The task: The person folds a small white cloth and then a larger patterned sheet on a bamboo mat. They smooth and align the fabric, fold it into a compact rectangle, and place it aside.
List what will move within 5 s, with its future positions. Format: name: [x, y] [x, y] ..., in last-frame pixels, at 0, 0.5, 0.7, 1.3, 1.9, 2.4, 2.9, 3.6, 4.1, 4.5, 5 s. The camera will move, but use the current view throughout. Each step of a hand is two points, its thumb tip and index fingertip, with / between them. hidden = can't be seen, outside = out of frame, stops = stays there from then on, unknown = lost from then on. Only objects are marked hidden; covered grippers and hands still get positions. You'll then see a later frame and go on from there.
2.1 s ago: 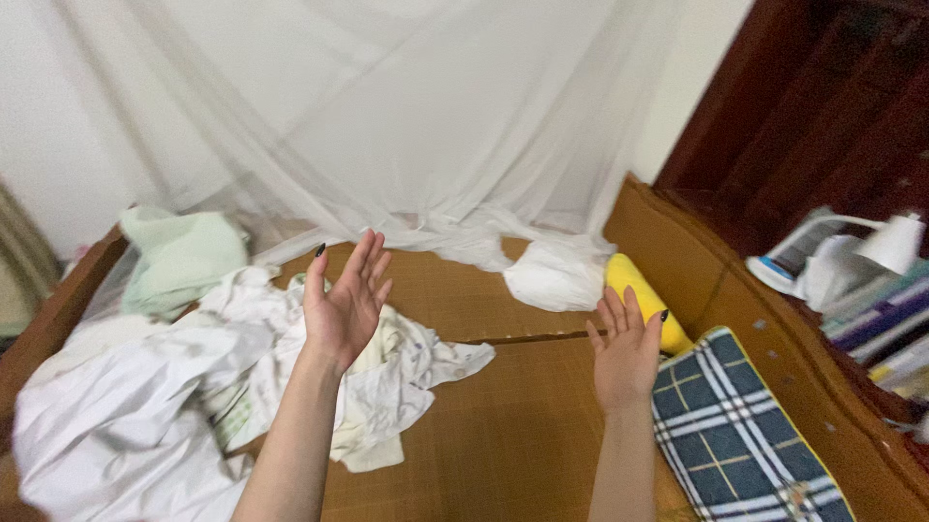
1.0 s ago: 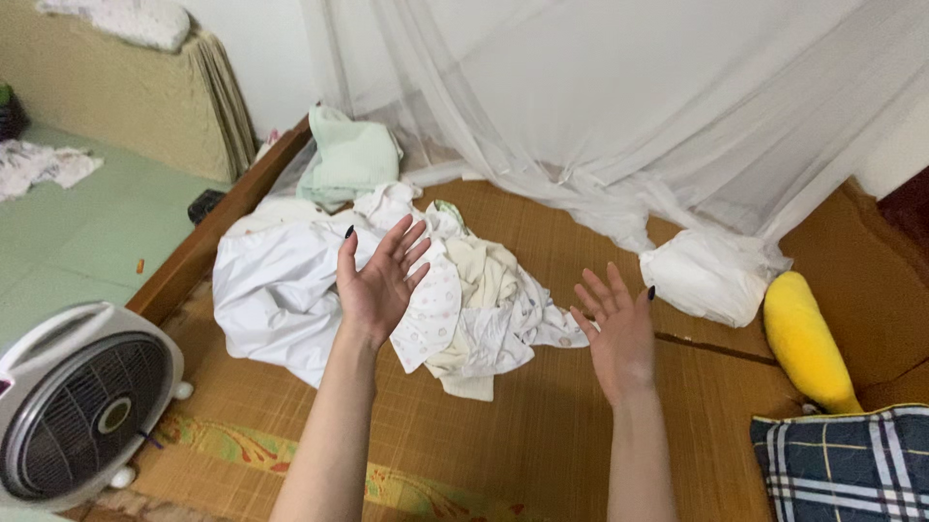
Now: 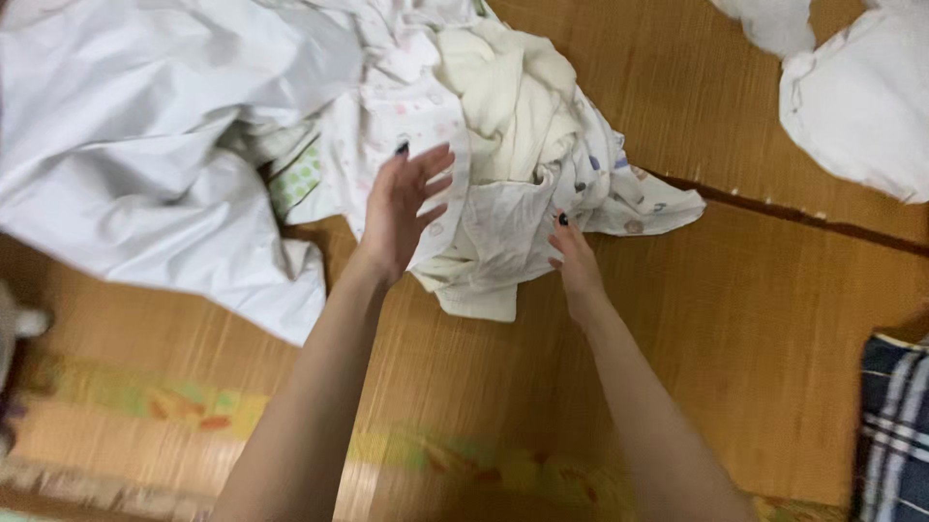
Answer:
small white cloth: [508, 232] [508, 229] [515, 237] [520, 253] [592, 281] [593, 296] [571, 254] [571, 318] [569, 344] [559, 328] [540, 340]
left hand: [400, 154]/[447, 146] [497, 250]/[485, 229] [488, 284]/[487, 252] [467, 282]/[464, 270] [528, 292]/[533, 305] [544, 316]/[547, 310] [498, 272]/[492, 248] [487, 294]/[486, 275] [486, 353]/[487, 337] [486, 294]/[490, 279] [456, 352]/[461, 335]
right hand: [563, 218]/[561, 215] [550, 267]/[565, 256] [547, 268]/[562, 251] [584, 241]/[585, 239] [630, 254]/[607, 239] [692, 287]/[671, 275] [681, 305]/[675, 289] [701, 335]/[683, 316] [683, 381]/[675, 360] [681, 332]/[667, 321] [635, 387]/[630, 370]

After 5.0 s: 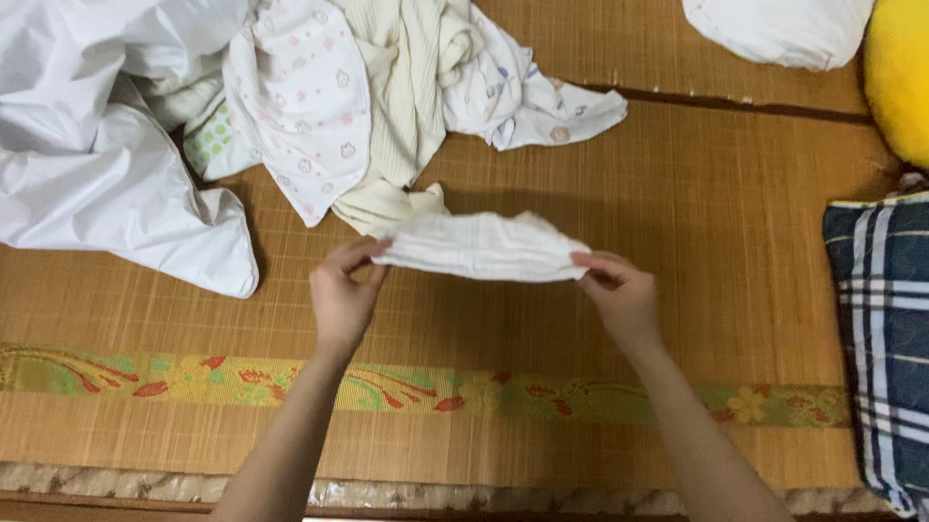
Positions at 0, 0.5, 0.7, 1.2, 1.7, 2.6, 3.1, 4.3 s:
small white cloth: [482, 246] [485, 294] [484, 304] [480, 313] [476, 306] [474, 290] [478, 286] [468, 287]
left hand: [385, 260]/[386, 242] [414, 366]/[416, 358] [412, 370]/[418, 361] [407, 384]/[412, 375] [402, 325]/[406, 324] [410, 268]/[402, 266] [429, 273]/[413, 250] [413, 262]/[407, 257]
right hand: [582, 277]/[574, 260] [557, 360]/[558, 354] [555, 371]/[556, 364] [562, 374]/[553, 371] [559, 328]/[556, 324] [542, 273]/[546, 281] [534, 270]/[544, 276] [528, 270]/[532, 266]

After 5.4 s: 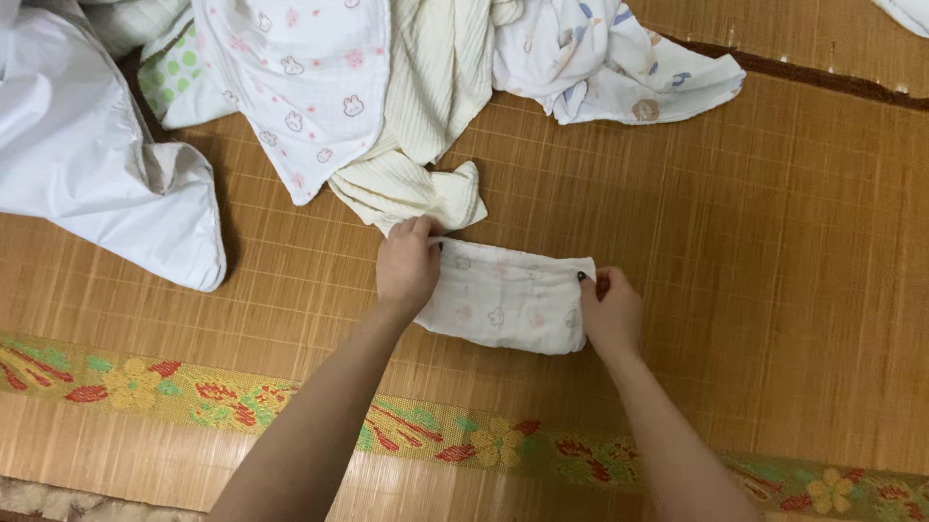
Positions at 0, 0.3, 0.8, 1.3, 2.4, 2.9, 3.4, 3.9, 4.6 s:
small white cloth: [505, 297] [521, 300] [514, 299] [504, 295] [500, 313] [492, 322] [473, 304] [486, 301] [483, 291]
left hand: [432, 247]/[431, 227] [471, 284]/[469, 238] [487, 345]/[494, 268] [572, 365]/[589, 351] [512, 373]/[496, 358] [457, 352]/[448, 349] [482, 352]/[469, 299] [467, 321]/[464, 279] [429, 304]/[453, 285]
right hand: [585, 279]/[592, 281] [584, 285]/[613, 263] [567, 313]/[586, 272] [590, 289]/[600, 283] [531, 288]/[525, 278] [489, 281]/[482, 267] [479, 282]/[474, 244] [533, 313]/[522, 274] [518, 327]/[507, 303]

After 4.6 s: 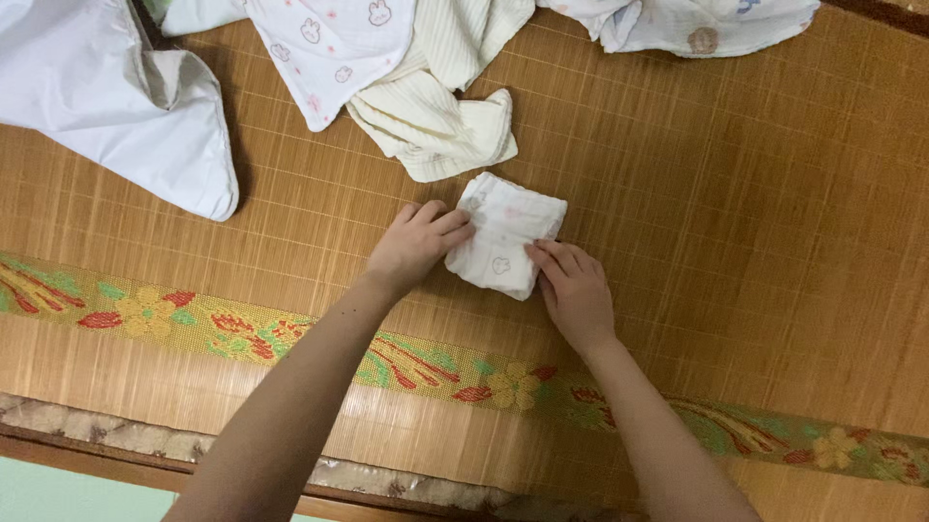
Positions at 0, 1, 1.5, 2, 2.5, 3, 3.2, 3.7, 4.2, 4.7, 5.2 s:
small white cloth: [505, 235] [509, 253] [629, 250] [735, 286] [750, 282] [789, 278] [802, 276] [809, 273] [902, 286] stops
cream ribbed cloth: [443, 87] [443, 87] [443, 87] [443, 87] [443, 87] [443, 87] [443, 87] [443, 87] [443, 87] [443, 87] outside
left hand: [444, 246]/[472, 226] [507, 235]/[488, 227] [661, 229]/[649, 201] [780, 255]/[814, 225] [795, 305]/[828, 261] [820, 295]/[848, 250] [828, 290]/[859, 246] [840, 287]/[860, 237] [702, 195]/[729, 137] [517, 139]/[519, 69] [425, 190]/[436, 183]
right hand: [540, 276]/[531, 249] [554, 242]/[564, 238] [715, 256]/[715, 245] [828, 310]/[828, 310] [825, 308]/[872, 286] [829, 286]/[853, 252] [851, 284]/[876, 247] [856, 284]/[881, 251] [833, 211]/[881, 170] [649, 171]/[657, 118] [608, 115]/[630, 66]

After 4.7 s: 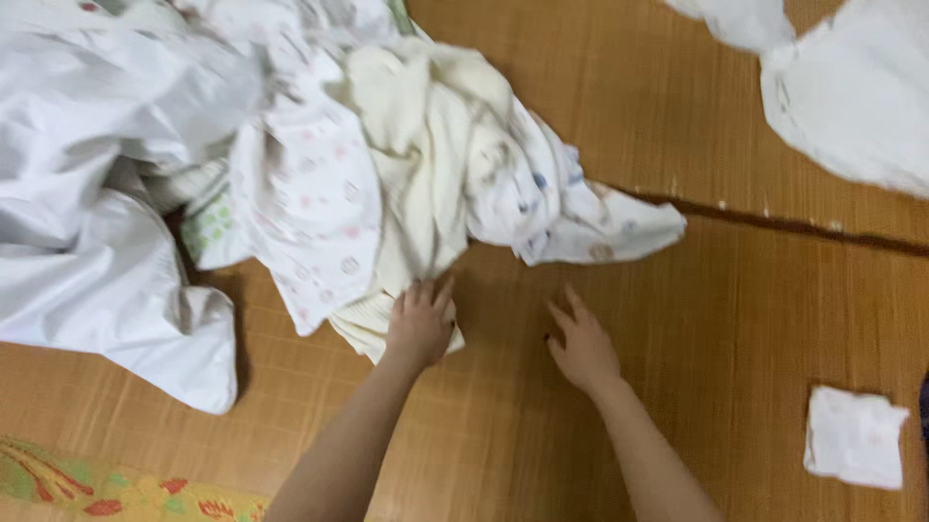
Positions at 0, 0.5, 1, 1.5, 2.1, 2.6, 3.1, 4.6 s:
white sheet with blue and peach print: [552, 203] [552, 203] [543, 206] [505, 258] [351, 331] [351, 331] [320, 431] hidden
cream ribbed cloth: [421, 174] [439, 173] [426, 162] [425, 200] [399, 256] [367, 414] [382, 441] [336, 435]
left hand: [452, 319]/[449, 274] [389, 358]/[399, 351] [404, 272]/[378, 236] [378, 306]/[387, 282] [340, 313]/[352, 318] [343, 385]/[352, 341] [382, 476]/[401, 458] [419, 500]/[393, 432]
right hand: [553, 340]/[553, 302] [521, 299]/[533, 265] [502, 313]/[511, 286] [490, 353]/[493, 354] [386, 343]/[393, 324] [414, 484]/[415, 465] [445, 367]/[451, 354] [721, 454]/[680, 424]

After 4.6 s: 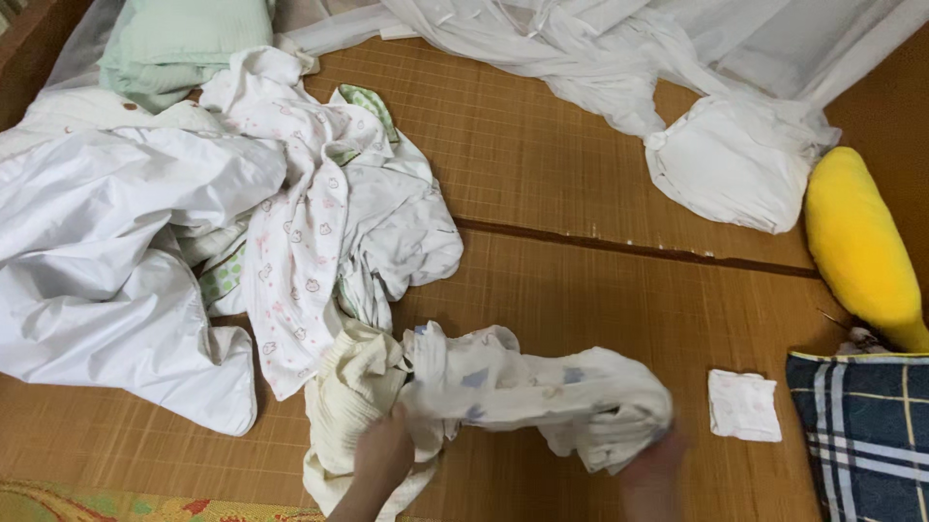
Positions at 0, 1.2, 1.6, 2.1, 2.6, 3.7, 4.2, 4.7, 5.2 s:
white sheet with blue and peach print: [537, 391] [583, 501] outside [393, 415] hidden hidden hidden hidden hidden
cream ribbed cloth: [360, 406] [329, 377] [349, 374] [168, 203] [180, 289] stops
left hand: [424, 463]/[399, 413] [347, 375]/[347, 344] [346, 314]/[331, 318] [298, 132]/[258, 111] [484, 301]/[462, 260] outside outside/[109, 496] outside/[83, 444] [55, 495]/[69, 466]
right hand: [620, 366]/[597, 355] [625, 340]/[588, 324] [598, 292]/[562, 280] [648, 185]/[601, 164] [820, 211]/[748, 198] outside outside outside outside

